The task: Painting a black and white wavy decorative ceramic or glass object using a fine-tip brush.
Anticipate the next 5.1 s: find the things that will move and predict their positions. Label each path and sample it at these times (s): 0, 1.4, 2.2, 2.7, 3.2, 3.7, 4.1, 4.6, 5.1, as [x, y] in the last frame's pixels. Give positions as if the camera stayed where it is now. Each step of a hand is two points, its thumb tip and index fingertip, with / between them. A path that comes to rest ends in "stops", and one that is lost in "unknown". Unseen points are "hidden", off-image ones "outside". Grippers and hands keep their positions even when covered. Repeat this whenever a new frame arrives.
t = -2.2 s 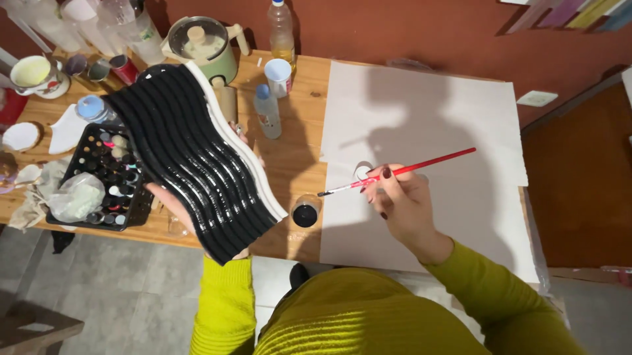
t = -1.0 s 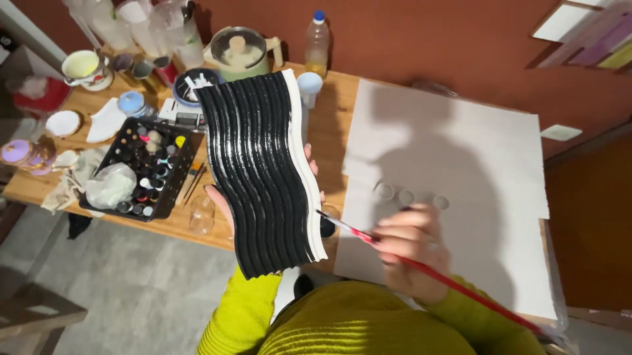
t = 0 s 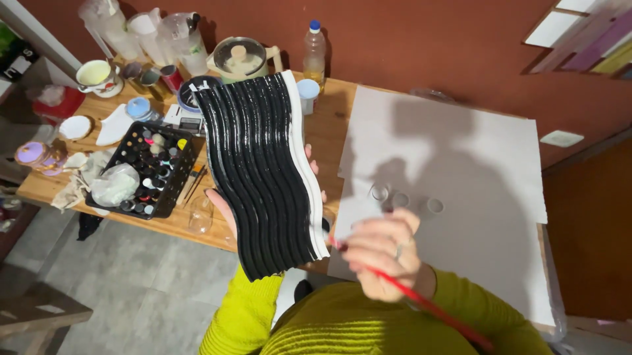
black and white wavy ridged tray: [264, 175] [255, 172] [250, 171] [247, 179] [249, 177] [264, 183] [269, 182] [276, 185] [234, 196]
red-handled paintbrush: [400, 286] [390, 308] [390, 306] [379, 309] [403, 274] [383, 257] [390, 245] [401, 219] [334, 219]
left hand: [203, 193]/[281, 143] [198, 186]/[277, 139] [194, 187]/[266, 136] [205, 193]/[258, 156] [211, 191]/[259, 156] [230, 196]/[285, 172] [230, 197]/[286, 170] [235, 199]/[287, 171] [198, 209]/[243, 171]
right hand: [356, 252]/[353, 249] [347, 281]/[347, 277] [350, 284]/[350, 282] [349, 283]/[346, 281] [361, 266]/[359, 265] [334, 244]/[338, 240] [339, 239]/[341, 240] [355, 215]/[353, 217] [326, 223]/[325, 221]

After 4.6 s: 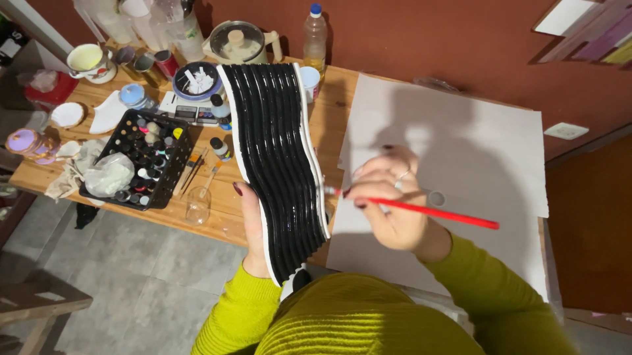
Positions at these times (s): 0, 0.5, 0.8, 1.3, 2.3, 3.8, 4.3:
black and white wavy ridged tray: [278, 169] [234, 180] [246, 179] [399, 154] [404, 151] [270, 184] [266, 185]
red-handled paintbrush: [407, 206] [334, 205] [328, 203] [499, 242] [612, 253] [430, 219] [430, 242]
left hand: [236, 182]/[289, 155] [197, 192]/[243, 154] [200, 182]/[257, 143] [439, 147]/[513, 160] [384, 133]/[455, 146] [214, 210]/[280, 183] [212, 206]/[270, 178]
right hand: [359, 201]/[358, 203] [326, 209]/[324, 206] [322, 212]/[323, 210] [476, 235]/[470, 230] [565, 219]/[553, 207] [384, 199]/[376, 192] [376, 214]/[369, 207]

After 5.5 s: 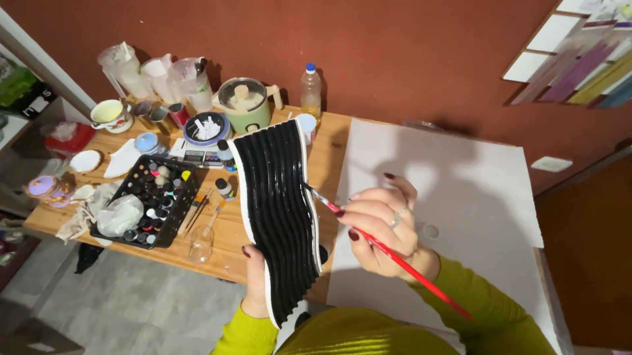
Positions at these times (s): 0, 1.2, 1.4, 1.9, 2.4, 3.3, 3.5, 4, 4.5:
black and white wavy ridged tray: [278, 217] [267, 215] [265, 214] [263, 213] [257, 210] [244, 207] [241, 207] [245, 205] [247, 205]
red-handled paintbrush: [383, 248] [369, 272] [373, 270] [373, 294] [377, 289] [388, 309] [379, 309] [387, 280] [379, 305]
left hand: [244, 247]/[295, 232] [234, 241]/[287, 221] [231, 239]/[284, 220] [228, 241]/[280, 212] [225, 240]/[279, 216] [211, 233]/[255, 199] [205, 232]/[249, 196] [200, 227]/[242, 191] [213, 233]/[256, 200]
right hand: [351, 228]/[345, 217] [340, 247]/[332, 237] [341, 249]/[333, 239] [340, 267]/[332, 263] [344, 273]/[338, 266] [350, 287]/[342, 284] [348, 290]/[341, 282] [356, 268]/[348, 265] [352, 284]/[340, 280]

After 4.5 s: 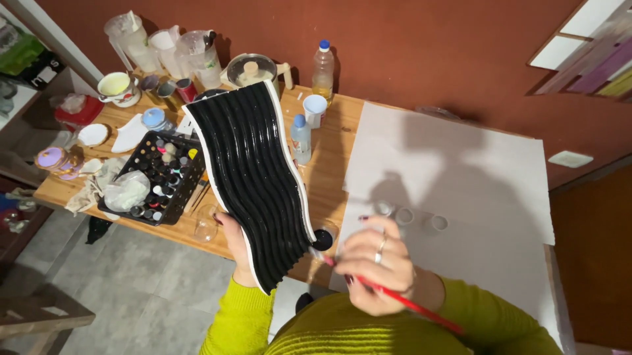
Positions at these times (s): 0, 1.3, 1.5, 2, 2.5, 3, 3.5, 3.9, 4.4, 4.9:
black and white wavy ridged tray: [252, 183] [249, 182] [248, 180] [257, 184] [258, 185] [258, 185] [262, 186] stops
red-handled paintbrush: [383, 290] [390, 287] [387, 282] [397, 248] [403, 241] [396, 229] [395, 232] [396, 232] [379, 225] [379, 236]
left hand: [216, 210]/[261, 178] [204, 206]/[245, 171] [207, 206]/[249, 171] [206, 208]/[267, 169] [208, 211]/[260, 173] [213, 211]/[260, 177] [217, 213]/[266, 181] [222, 213]/[268, 189] [223, 214]/[270, 190] [221, 214]/[267, 186]
right hand: [357, 268]/[345, 263] [362, 267]/[350, 263] [363, 270]/[352, 264] [375, 234]/[361, 226] [375, 227]/[360, 225] [371, 217]/[356, 215] [370, 215]/[355, 214] [368, 208]/[354, 206] [364, 206]/[353, 199] [362, 223]/[347, 213]

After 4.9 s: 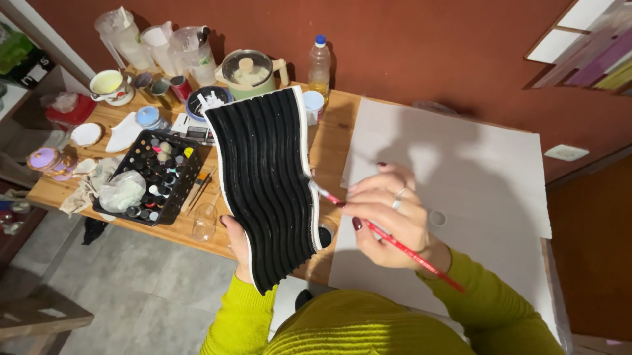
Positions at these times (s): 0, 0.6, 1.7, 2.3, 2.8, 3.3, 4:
black and white wavy ridged tray: [266, 186] [263, 185] [252, 187] [246, 188] [244, 187] [241, 186] [238, 183]
red-handled paintbrush: [383, 235] [389, 246] [394, 287] [386, 278] [400, 290] [390, 285] [411, 280]
left hand: [222, 215]/[268, 184] [219, 215]/[270, 180] [209, 207]/[250, 173] [199, 209]/[257, 166] [197, 209]/[258, 163] [197, 206]/[252, 162] [197, 204]/[255, 157]
right hand: [366, 222]/[351, 212] [373, 238]/[359, 229] [372, 270]/[356, 267] [368, 268]/[353, 264] [377, 275]/[361, 273] [376, 276]/[361, 271] [386, 264]/[373, 261]

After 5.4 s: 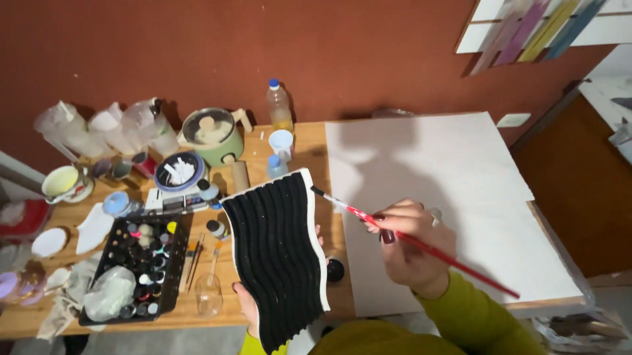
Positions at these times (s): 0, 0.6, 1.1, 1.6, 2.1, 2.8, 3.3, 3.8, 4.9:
black and white wavy ridged tray: [278, 256] [280, 257] [281, 259] [276, 253] [273, 250] [277, 258] [270, 251] [266, 248] [278, 256]
red-handled paintbrush: [412, 241] [404, 236] [396, 242] [391, 239] [385, 249] [406, 242] [382, 270] [390, 294] [390, 236]
right hand: [389, 224]/[382, 219] [372, 218]/[368, 211] [369, 224]/[360, 215] [363, 223]/[357, 211] [358, 234]/[353, 224] [364, 235]/[356, 231] [351, 248]/[346, 240] [360, 276]/[351, 270] [354, 214]/[347, 210]

